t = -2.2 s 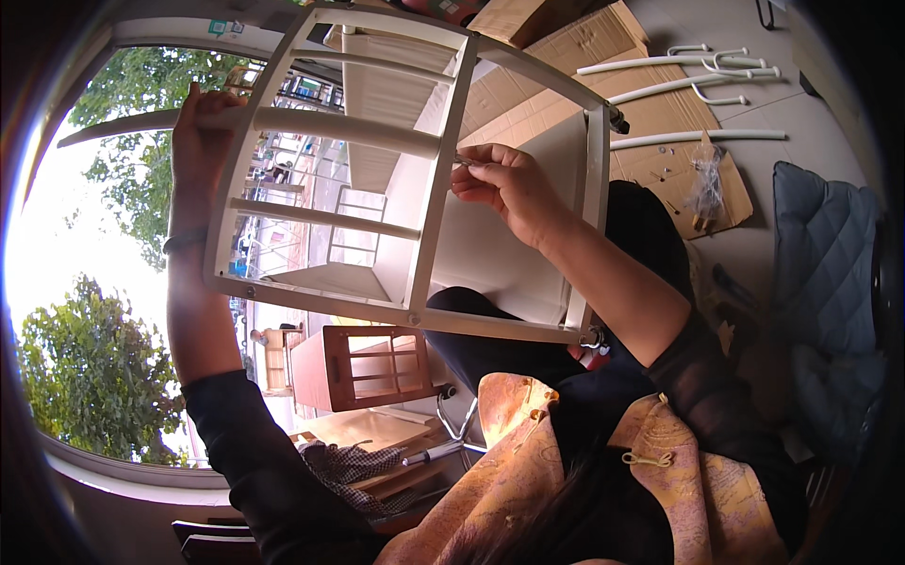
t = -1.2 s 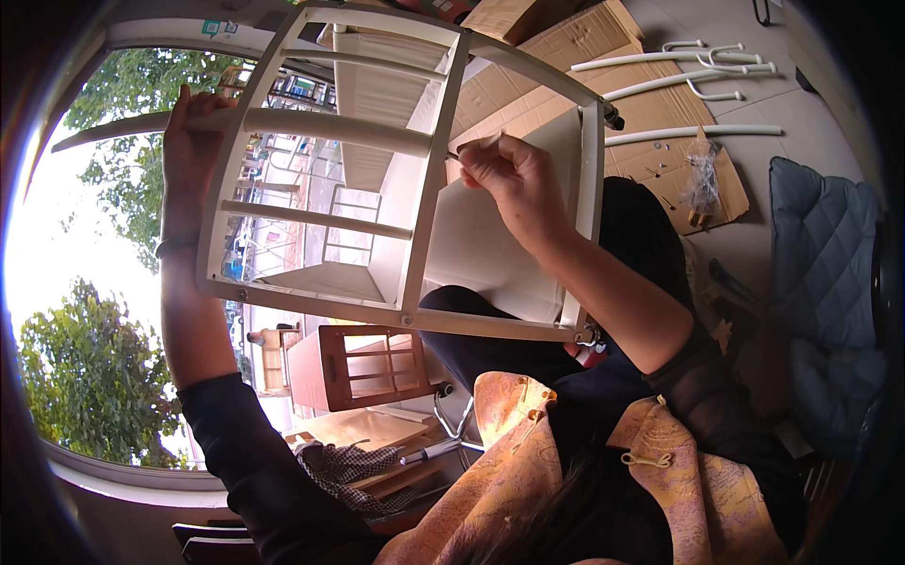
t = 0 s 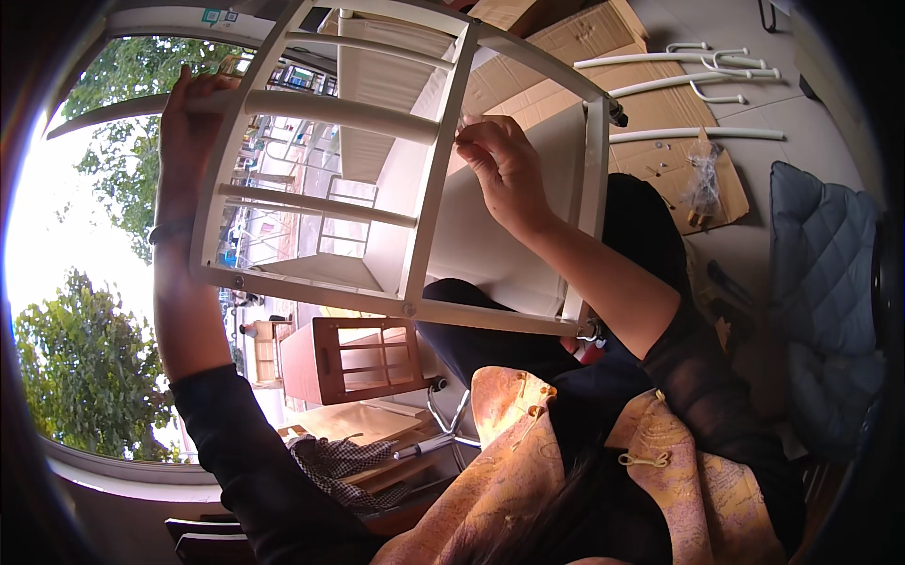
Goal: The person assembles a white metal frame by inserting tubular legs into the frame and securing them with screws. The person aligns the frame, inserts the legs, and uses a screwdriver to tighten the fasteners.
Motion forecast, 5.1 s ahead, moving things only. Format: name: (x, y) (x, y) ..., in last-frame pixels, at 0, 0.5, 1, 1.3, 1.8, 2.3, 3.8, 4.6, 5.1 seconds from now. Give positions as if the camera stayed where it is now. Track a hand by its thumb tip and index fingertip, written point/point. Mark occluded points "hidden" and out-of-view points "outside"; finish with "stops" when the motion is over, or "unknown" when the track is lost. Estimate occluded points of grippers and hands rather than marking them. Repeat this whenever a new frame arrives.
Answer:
white metal frame with fabric shelves: (399, 181) (395, 184) (396, 180) (394, 181) (393, 179) (392, 175) (403, 174) (467, 161) (480, 182)
small metal hex key: (462, 131) (470, 176) (464, 173) (465, 173) (471, 128) (471, 135) (497, 231) (582, 205) (625, 223)
left hand: (186, 72)/(201, 82) (190, 70)/(202, 82) (190, 71)/(204, 82) (191, 71)/(205, 81) (192, 72)/(207, 81) (191, 72)/(204, 83) (245, 188)/(280, 179) (497, 243)/(469, 231) (544, 251)/(523, 235)
right hand: (462, 145)/(460, 138) (468, 133)/(454, 152) (468, 170)/(469, 144) (453, 190)/(474, 147) (471, 101)/(461, 138) (459, 155)/(469, 119) (475, 240)/(479, 224) (564, 208)/(570, 210) (622, 220)/(620, 220)

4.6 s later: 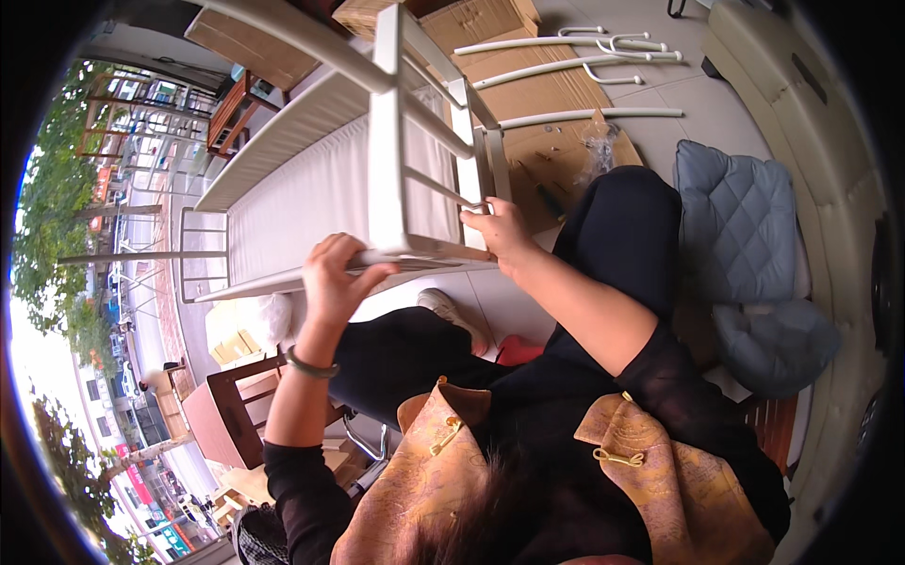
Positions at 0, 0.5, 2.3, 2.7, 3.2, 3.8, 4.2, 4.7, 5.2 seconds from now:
white metal frame with fabric shelves: (346, 177) (358, 195) (372, 183) (355, 193) (349, 203) (343, 214) (360, 219) (347, 219) (345, 237)
small metal hex key: (481, 209) (522, 217) hidden hidden hidden hidden hidden hidden hidden
left hand: (394, 272)/(358, 263) (448, 270)/(421, 255) (498, 173)/(464, 176) (525, 152)/(493, 158) (541, 139)/(527, 127) (295, 291)/(298, 297) (314, 313)/(318, 299) (252, 372)/(241, 384) (261, 397)/(263, 409)
right hand: (461, 215)/(466, 216) (519, 215)/(516, 214) (573, 112)/(574, 117) (552, 62)/(545, 66) (598, 11)/(613, 13) outside outside outside/(613, 1) outside

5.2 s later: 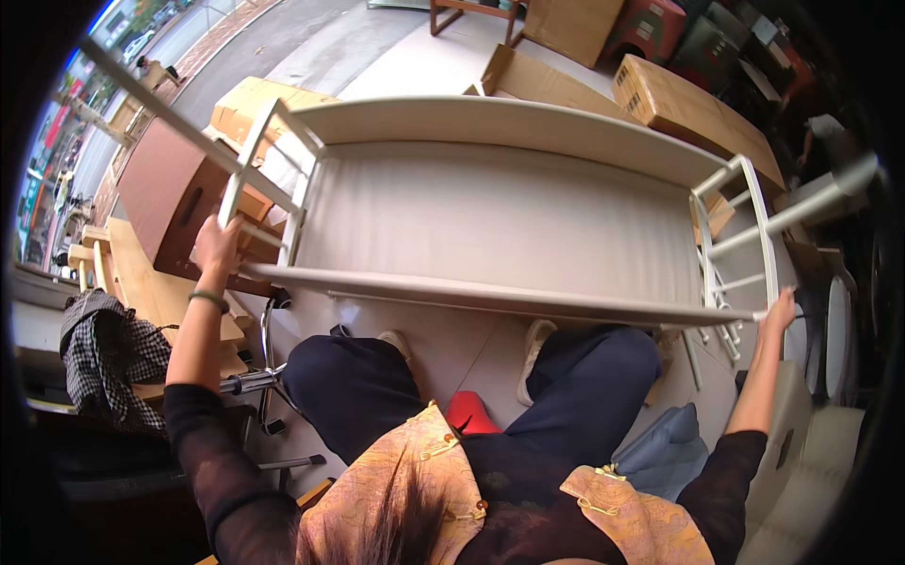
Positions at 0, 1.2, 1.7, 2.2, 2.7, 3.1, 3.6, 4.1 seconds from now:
white metal frame with fabric shelves: (506, 223) (476, 178) (489, 177) (461, 221) (449, 242) (421, 249) (418, 218) (533, 230)
small metal hex key: hidden hidden hidden hidden (628, 165) (582, 110) (603, 164) (721, 237)
left hand: (238, 218)/(223, 227) (214, 248)/(206, 267) (254, 272)/(251, 276) (342, 372)/(338, 374) (150, 280)/(162, 304) (167, 415)/(181, 432) (360, 369)/(356, 329) (535, 291)/(524, 259)
right hand: (787, 286)/(780, 283) (729, 142)/(722, 142) (648, 155)/(640, 155) (641, 147)/(632, 155) (623, 161)/(623, 174) (579, 109)/(568, 118) (601, 171)/(585, 184) (715, 234)/(703, 231)

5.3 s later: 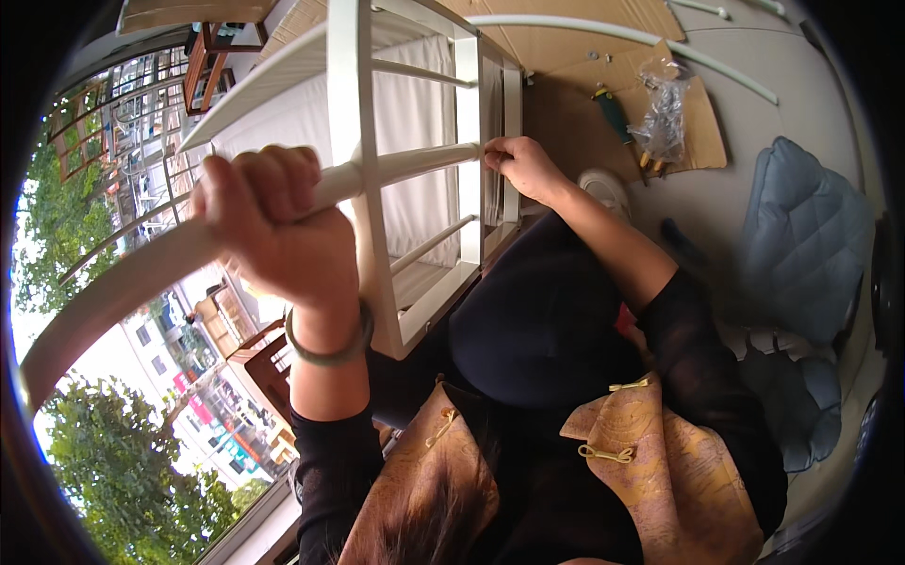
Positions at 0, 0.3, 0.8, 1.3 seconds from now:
white metal frame with fabric shelves: (382, 162) (394, 131) (324, 241) (338, 177)
small metal hex key: (489, 153) (487, 161) (524, 176) (535, 178)
left hand: (211, 163)/(254, 214) (186, 179)/(248, 227) (259, 161)/(293, 127) (486, 146)/(483, 130)
right hand: (492, 159)/(482, 155) (488, 162)/(479, 159) (493, 143)/(487, 137) (499, 138)/(499, 131)

